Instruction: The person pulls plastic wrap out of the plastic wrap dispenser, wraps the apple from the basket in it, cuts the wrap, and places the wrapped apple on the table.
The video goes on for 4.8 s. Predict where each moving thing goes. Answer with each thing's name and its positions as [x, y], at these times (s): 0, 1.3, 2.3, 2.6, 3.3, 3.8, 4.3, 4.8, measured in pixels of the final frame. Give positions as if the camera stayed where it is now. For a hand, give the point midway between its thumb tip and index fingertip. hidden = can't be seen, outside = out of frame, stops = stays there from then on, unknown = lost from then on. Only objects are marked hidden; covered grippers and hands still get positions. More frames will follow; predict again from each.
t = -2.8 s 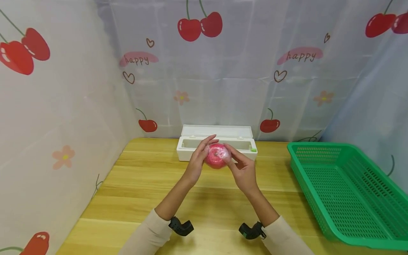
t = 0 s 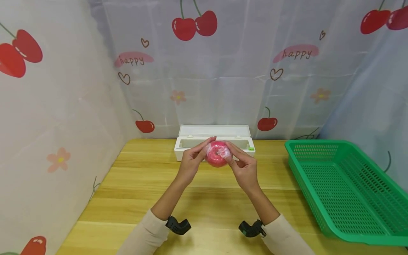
right hand: [227, 151] [226, 151] [219, 153] [218, 156] stops

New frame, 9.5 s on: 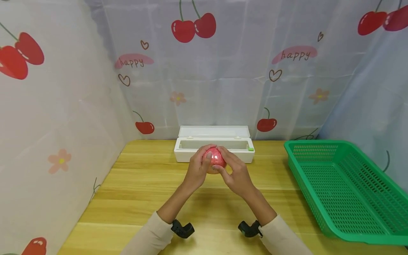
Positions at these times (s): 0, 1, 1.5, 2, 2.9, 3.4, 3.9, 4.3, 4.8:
right hand: [217, 158] [220, 153] [220, 152] [220, 153] [218, 155] [224, 150] [222, 151] [220, 157] [221, 159]

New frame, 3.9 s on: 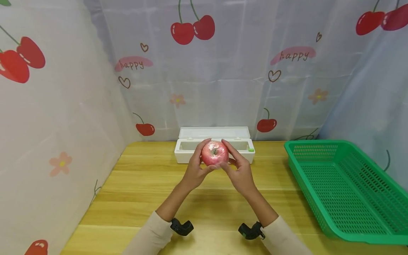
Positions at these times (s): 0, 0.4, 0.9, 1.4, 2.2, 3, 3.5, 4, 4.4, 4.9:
red apple in plastic wrap: [215, 154] [218, 157] [218, 160] [219, 161] [219, 162] [219, 160] [219, 160] [220, 157] stops
right hand: [222, 152] [221, 158] [221, 160] [219, 160] [220, 161] [222, 158] [222, 157] [224, 157] [224, 157] [225, 153]

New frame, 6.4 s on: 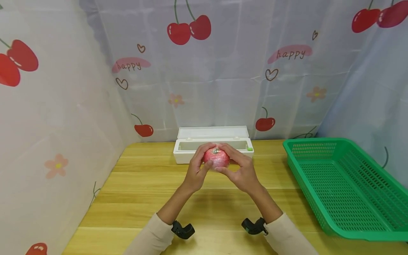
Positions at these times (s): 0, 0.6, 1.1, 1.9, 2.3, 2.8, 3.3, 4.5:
left hand: [217, 151] [214, 153] [214, 150] [215, 151] [216, 153] [214, 149] [213, 150] [205, 149]

